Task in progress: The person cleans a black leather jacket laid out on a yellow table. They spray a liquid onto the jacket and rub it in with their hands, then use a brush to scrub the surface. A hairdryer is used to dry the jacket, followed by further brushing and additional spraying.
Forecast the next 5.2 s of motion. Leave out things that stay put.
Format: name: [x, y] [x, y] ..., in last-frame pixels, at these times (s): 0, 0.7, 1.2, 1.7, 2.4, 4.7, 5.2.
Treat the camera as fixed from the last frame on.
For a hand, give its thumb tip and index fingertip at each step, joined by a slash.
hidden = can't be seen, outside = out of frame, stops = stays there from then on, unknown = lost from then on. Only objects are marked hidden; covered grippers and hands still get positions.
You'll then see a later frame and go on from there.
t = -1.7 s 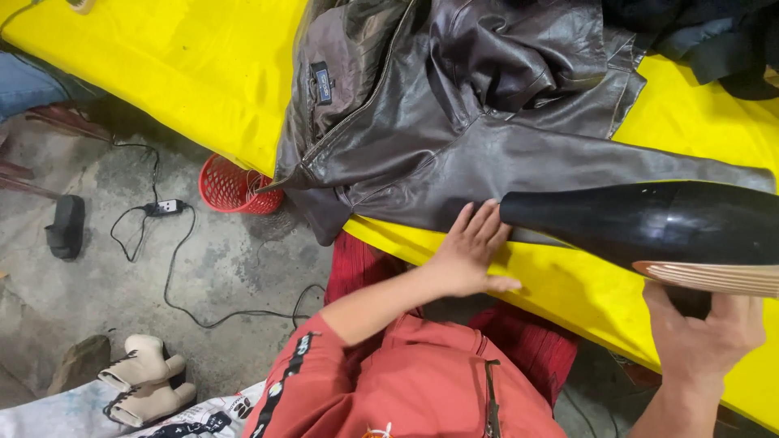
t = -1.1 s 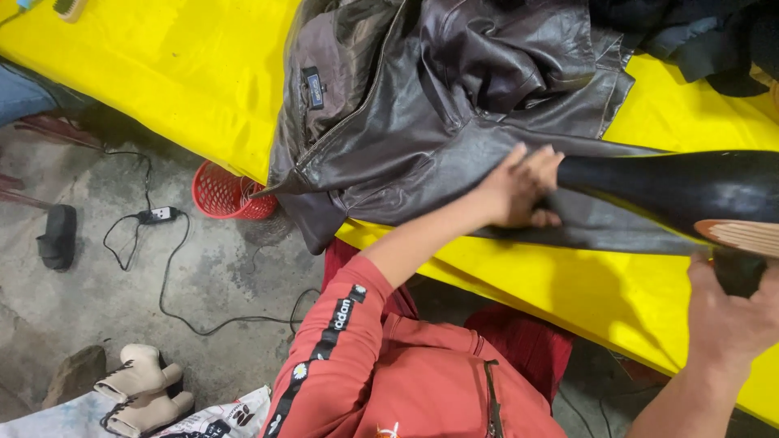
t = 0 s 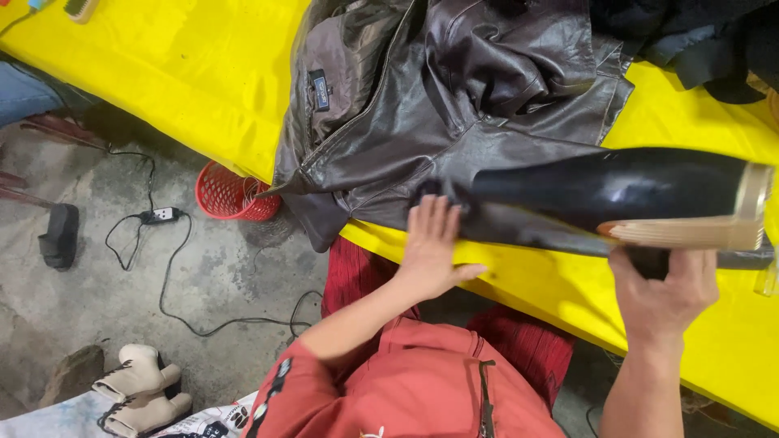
black hair dryer: [645, 201] [723, 252] [693, 221] [694, 173] [690, 183] hidden hidden
left hand: [484, 268]/[456, 206] [560, 283]/[574, 225] [437, 252]/[408, 200] [516, 203]/[511, 149] [465, 267]/[436, 207] [532, 221]/[522, 164] [476, 223]/[468, 175]
right hand: [634, 243]/[669, 223] [729, 298]/outside [675, 268]/[720, 262] [667, 230]/[714, 222] [670, 234]/[711, 231] unknown

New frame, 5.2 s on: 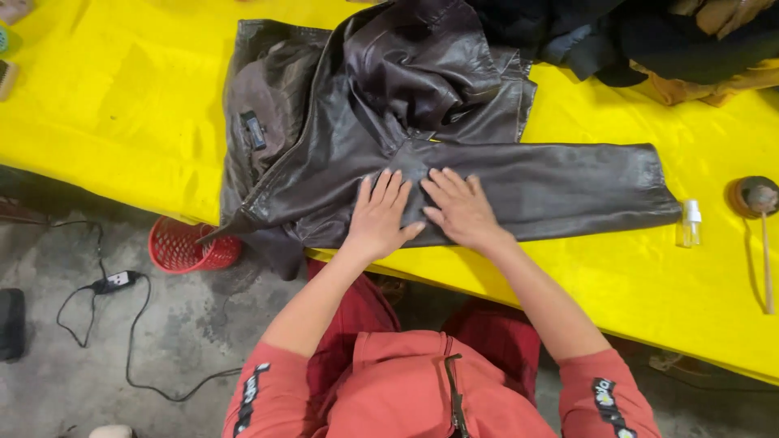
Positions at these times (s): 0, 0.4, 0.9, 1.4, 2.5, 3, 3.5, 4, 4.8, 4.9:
dark leather jacket: [387, 140] [387, 140] [387, 140] [377, 136] [362, 135] stops
wooden-handled applicator brush with round pad: [763, 217] [763, 217] [763, 217] [763, 217] [763, 217] [757, 205] [751, 200] [474, 223] [499, 245] [536, 237]
left hand: [421, 227]/[407, 184] [375, 255]/[355, 211] [366, 255]/[355, 210] [299, 228]/[314, 207] [425, 190]/[416, 144] [422, 188]/[414, 143] [427, 193]/[417, 145] [461, 246]/[445, 189] stops
right hand: [431, 208]/[428, 179] [383, 222]/[378, 189] [398, 233]/[397, 197] [554, 193]/[580, 166] [520, 209]/[530, 183] [757, 223]/[766, 191] [754, 195]/[752, 173] [495, 245]/[471, 223] [526, 275]/[503, 245] [552, 270]/[533, 242]

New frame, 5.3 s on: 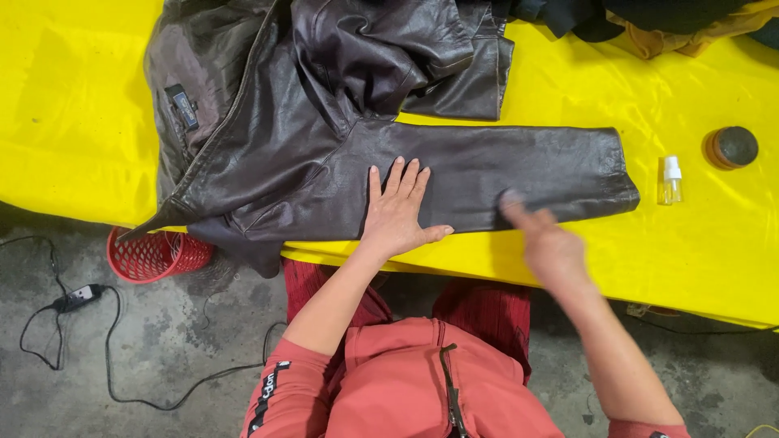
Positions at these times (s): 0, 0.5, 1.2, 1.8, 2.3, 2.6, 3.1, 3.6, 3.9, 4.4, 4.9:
wooden-handled applicator brush with round pad: [514, 204] [530, 165] [447, 186] [439, 166] [495, 133] [536, 135] [516, 154] [466, 163] [464, 160] [462, 163] [460, 168]
left hand: [451, 230]/[427, 171] [452, 230]/[426, 170] [449, 232]/[422, 159] [450, 231]/[420, 156] [440, 184]/[420, 123] [435, 185]/[414, 122] [464, 174]/[474, 132] [461, 155]/[468, 149] [462, 152]/[467, 140] stops
right hand: [536, 236]/[515, 206] [543, 194]/[523, 166] [478, 208]/[452, 187] [464, 190]/[439, 167] [508, 153]/[496, 128] [558, 151]/[547, 129] [524, 165]/[521, 150] [497, 178]/[487, 164] [496, 179]/[486, 164] [494, 186]/[484, 171] [490, 186]/[478, 172]

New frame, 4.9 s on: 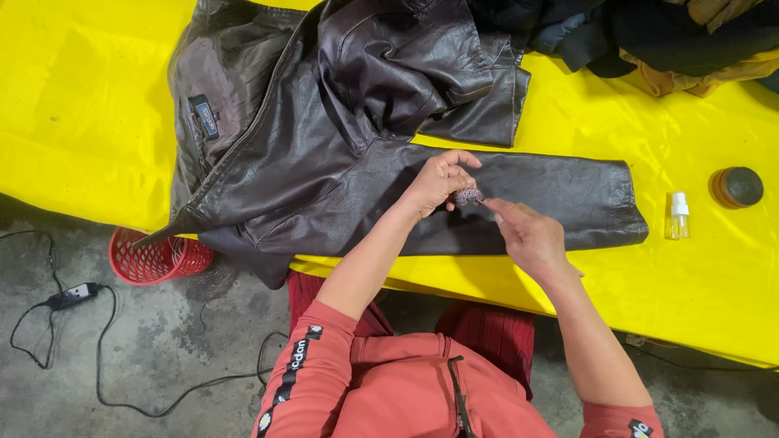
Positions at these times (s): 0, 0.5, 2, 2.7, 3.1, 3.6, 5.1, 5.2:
wooden-handled applicator brush with round pad: [475, 198] [467, 199] [534, 176] [482, 169] [494, 168] [466, 214] [557, 153] [564, 149]
left hand: [471, 182]/[479, 165] [470, 180]/[473, 151] [467, 227]/[460, 156] [453, 231]/[450, 148] [453, 234]/[448, 151] [451, 234]/[448, 152] [455, 238]/[455, 155] [456, 238]/[455, 154]
right hand: [501, 215]/[490, 201] [489, 215]/[477, 193] [549, 195]/[533, 171] [506, 186]/[486, 163] [506, 188]/[488, 166] [490, 225]/[468, 208] [569, 171]/[553, 146] [570, 170]/[553, 146]

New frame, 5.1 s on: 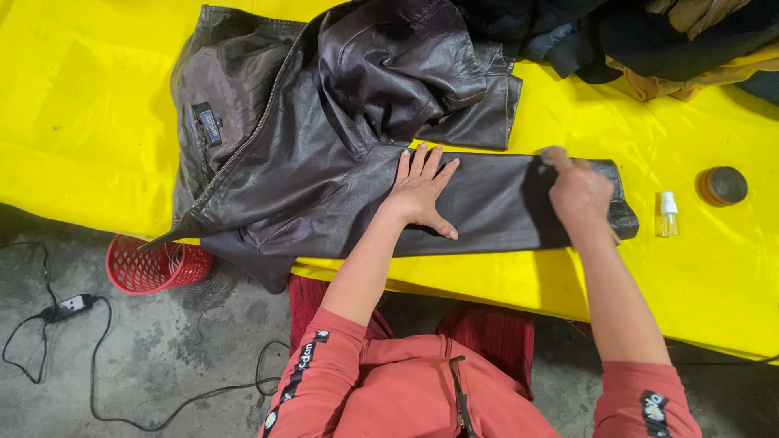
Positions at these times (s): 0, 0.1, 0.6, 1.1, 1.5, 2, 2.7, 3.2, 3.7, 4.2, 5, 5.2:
wooden-handled applicator brush with round pad: [554, 158] [561, 154] [530, 168] [508, 196] [531, 209] [517, 241] [545, 197] [525, 162] [531, 161] [488, 204] [500, 157] [476, 162]
right hand: [566, 175]/[550, 151] [567, 174]/[550, 152] [544, 184]/[527, 163] [529, 213]/[511, 192] [548, 229]/[529, 207] [542, 259]/[521, 242] [556, 220]/[538, 199] [531, 180]/[514, 161] [541, 179]/[524, 158] [511, 220]/[488, 204] [511, 172]/[492, 155] [492, 173]/[475, 158]

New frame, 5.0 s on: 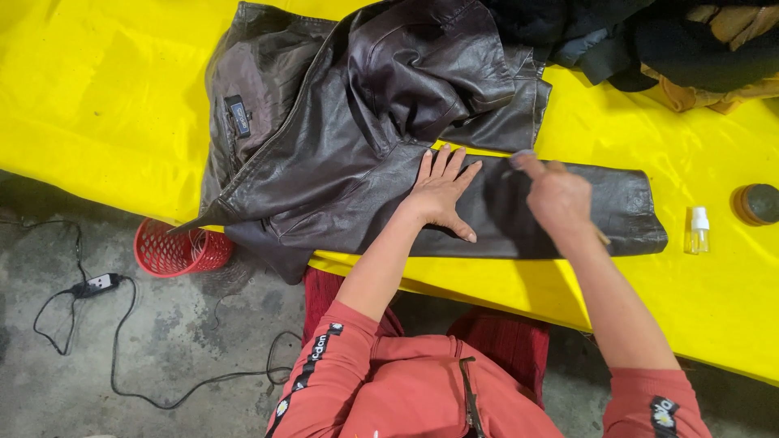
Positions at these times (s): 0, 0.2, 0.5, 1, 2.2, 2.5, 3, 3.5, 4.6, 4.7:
wooden-handled applicator brush with round pad: [525, 163] [500, 167] [504, 178] [447, 208] [503, 161] [553, 166] [490, 200] [446, 202] [423, 156] [436, 145]
left hand: [478, 245]/[478, 162] [478, 245]/[476, 160] [443, 197]/[435, 146] [422, 257]/[395, 194] [421, 258]/[392, 184] [421, 256]/[394, 185] [421, 256]/[394, 191] [423, 257]/[394, 190] [361, 232]/[331, 175] [360, 232]/[329, 175]
right hand: [536, 178]/[516, 161] [516, 179]/[499, 163] [517, 195]/[499, 179] [466, 221]/[445, 209] [513, 174]/[503, 158] [558, 188]/[545, 168] [512, 221]/[494, 205] [468, 214]/[447, 202] [439, 170]/[418, 156] [447, 163]/[426, 150]

